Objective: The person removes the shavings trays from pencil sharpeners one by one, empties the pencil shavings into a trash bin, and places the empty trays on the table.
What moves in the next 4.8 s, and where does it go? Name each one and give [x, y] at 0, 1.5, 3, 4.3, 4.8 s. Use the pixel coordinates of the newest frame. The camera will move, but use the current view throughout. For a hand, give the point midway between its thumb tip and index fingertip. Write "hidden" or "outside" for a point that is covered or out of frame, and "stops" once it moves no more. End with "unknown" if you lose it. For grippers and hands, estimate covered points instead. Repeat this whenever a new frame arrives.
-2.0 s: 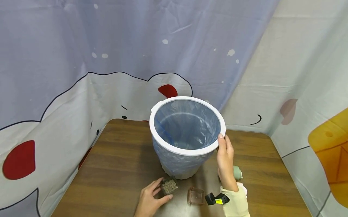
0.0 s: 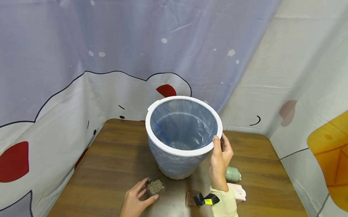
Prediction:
clear gray-green shavings tray: [156, 186] [150, 179] [148, 179] [144, 177] [141, 173]
left hand: [153, 184] [146, 178] [144, 178] [140, 175] [137, 172]

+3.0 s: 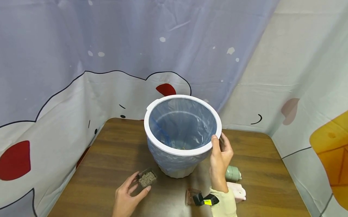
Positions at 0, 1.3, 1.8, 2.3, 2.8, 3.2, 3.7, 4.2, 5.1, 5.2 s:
clear gray-green shavings tray: [147, 178] [143, 175] [139, 172] [137, 168] [136, 162] [135, 160] [135, 157] [134, 150] [136, 140] [137, 138]
left hand: [144, 177] [140, 174] [136, 171] [133, 167] [131, 162] [131, 160] [131, 157] [129, 150] [131, 141] [131, 140]

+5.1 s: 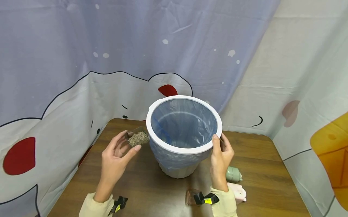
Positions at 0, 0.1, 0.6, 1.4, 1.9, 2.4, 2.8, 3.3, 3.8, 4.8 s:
clear gray-green shavings tray: [138, 137] [139, 136] [144, 130] [154, 124] [156, 123] [158, 122] [161, 121] [164, 123] [167, 124] [168, 126]
left hand: [133, 139] [133, 138] [139, 132] [150, 125] [154, 124] [158, 124] [161, 123] [166, 125] [167, 125] [171, 125]

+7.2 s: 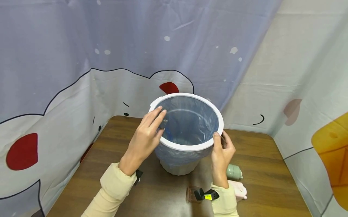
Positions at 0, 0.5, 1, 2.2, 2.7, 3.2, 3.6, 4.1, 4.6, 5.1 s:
clear gray-green shavings tray: [162, 121] [160, 119] [159, 121] [155, 127] [152, 135] [148, 140] [145, 144] [146, 152] [145, 158] [147, 163]
left hand: [162, 120] [159, 119] [157, 121] [148, 125] [146, 132] [142, 139] [139, 143] [140, 151] [140, 156] [142, 161]

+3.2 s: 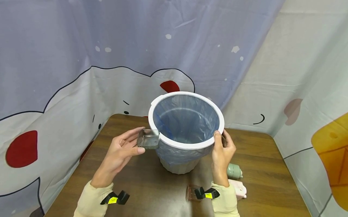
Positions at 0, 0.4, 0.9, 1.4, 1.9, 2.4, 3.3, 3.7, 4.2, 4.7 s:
clear gray-green shavings tray: [148, 139] [146, 143] [146, 151] [146, 157] [148, 162] [150, 168] [156, 181] [159, 184] [162, 187] [162, 188]
left hand: [143, 138] [139, 142] [141, 150] [141, 155] [142, 160] [143, 168] [150, 179] [154, 182] [157, 185] [157, 186]

